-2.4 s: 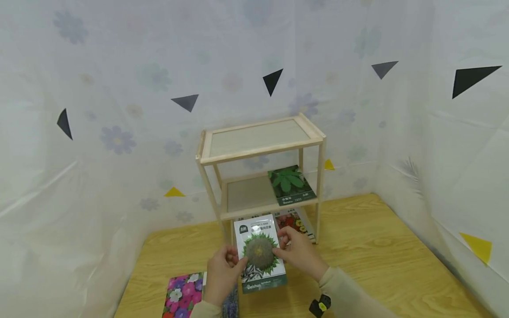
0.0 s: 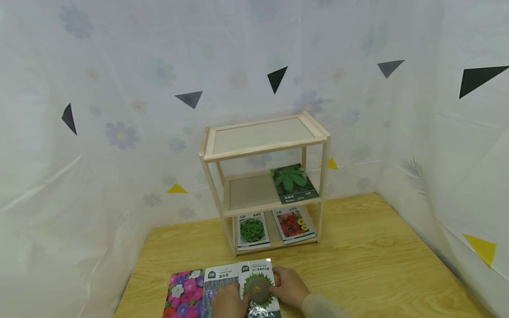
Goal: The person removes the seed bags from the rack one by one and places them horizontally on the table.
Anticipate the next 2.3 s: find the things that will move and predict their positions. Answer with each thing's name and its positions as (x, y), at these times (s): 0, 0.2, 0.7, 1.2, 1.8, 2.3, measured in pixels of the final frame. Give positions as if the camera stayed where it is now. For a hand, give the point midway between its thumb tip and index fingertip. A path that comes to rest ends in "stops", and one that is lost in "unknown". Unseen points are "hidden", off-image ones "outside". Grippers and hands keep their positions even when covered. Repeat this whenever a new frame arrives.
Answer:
left hand: (249, 297) (249, 297) (248, 298) (248, 296) (251, 256) (268, 215)
right hand: (272, 282) (272, 282) (272, 282) (273, 282) (292, 249) (305, 209)

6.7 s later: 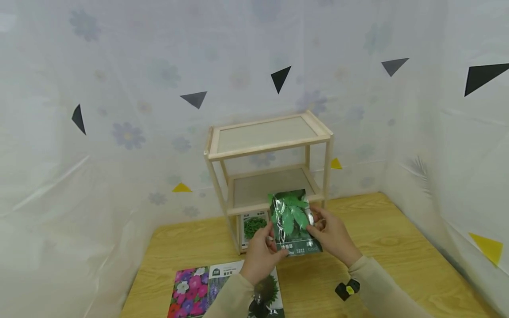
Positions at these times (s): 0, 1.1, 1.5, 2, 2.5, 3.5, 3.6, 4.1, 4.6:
dark green mimosa leaf seed bag: (293, 223) (292, 253) (293, 264) (295, 274) (297, 279) (299, 283) stops
left hand: (282, 235) (275, 260) (278, 270) (287, 285) (293, 301) (293, 307) (294, 307) (294, 308) (284, 278)
right hand: (310, 217) (307, 245) (308, 257) (309, 266) (311, 272) (312, 276) (312, 276) (313, 276) (307, 265)

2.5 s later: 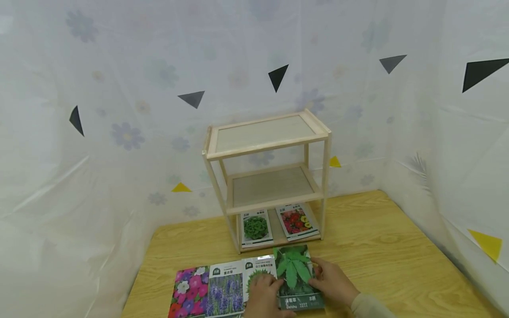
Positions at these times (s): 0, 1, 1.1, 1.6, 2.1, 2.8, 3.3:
left hand: (293, 300) (293, 305) (294, 305) (294, 306) (284, 277) (264, 239) (260, 239)
right hand: (311, 270) (312, 274) (312, 274) (313, 274) (307, 264) (277, 234) (274, 229)

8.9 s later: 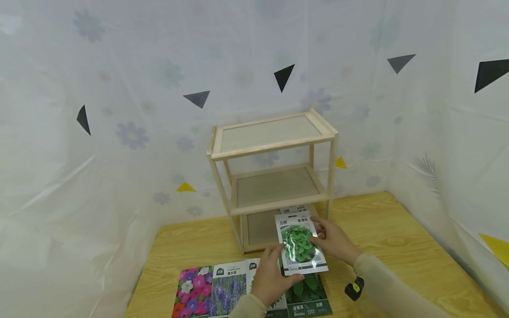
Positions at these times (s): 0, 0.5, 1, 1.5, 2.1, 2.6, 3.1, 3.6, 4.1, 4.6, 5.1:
white seed bag with green mint picture: (300, 243) (307, 249) (317, 260) (328, 270) (342, 276) (346, 279) (343, 278) (342, 277) (342, 278) (342, 278) (336, 287)
left hand: (296, 258) (304, 267) (312, 280) (322, 292) (339, 308) (343, 313) (343, 315) (343, 311) (341, 310) (342, 312) (337, 292)
right hand: (312, 229) (319, 229) (326, 231) (335, 240) (346, 245) (348, 252) (346, 252) (344, 251) (344, 251) (344, 251) (345, 242)

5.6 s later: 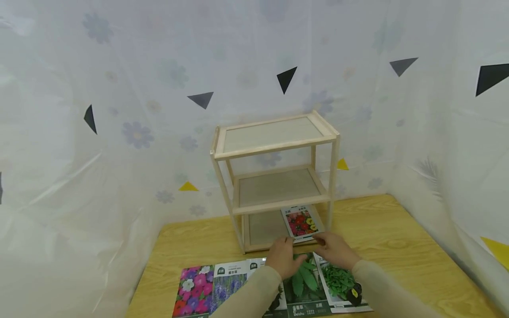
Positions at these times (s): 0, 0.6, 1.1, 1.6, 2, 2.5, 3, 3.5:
left hand: (303, 247) (298, 242) (299, 240) (301, 241) (299, 244) (296, 247) (292, 246) (292, 244)
right hand: (314, 242) (307, 228) (308, 227) (307, 229) (306, 229) (307, 231) (310, 226) (311, 223)

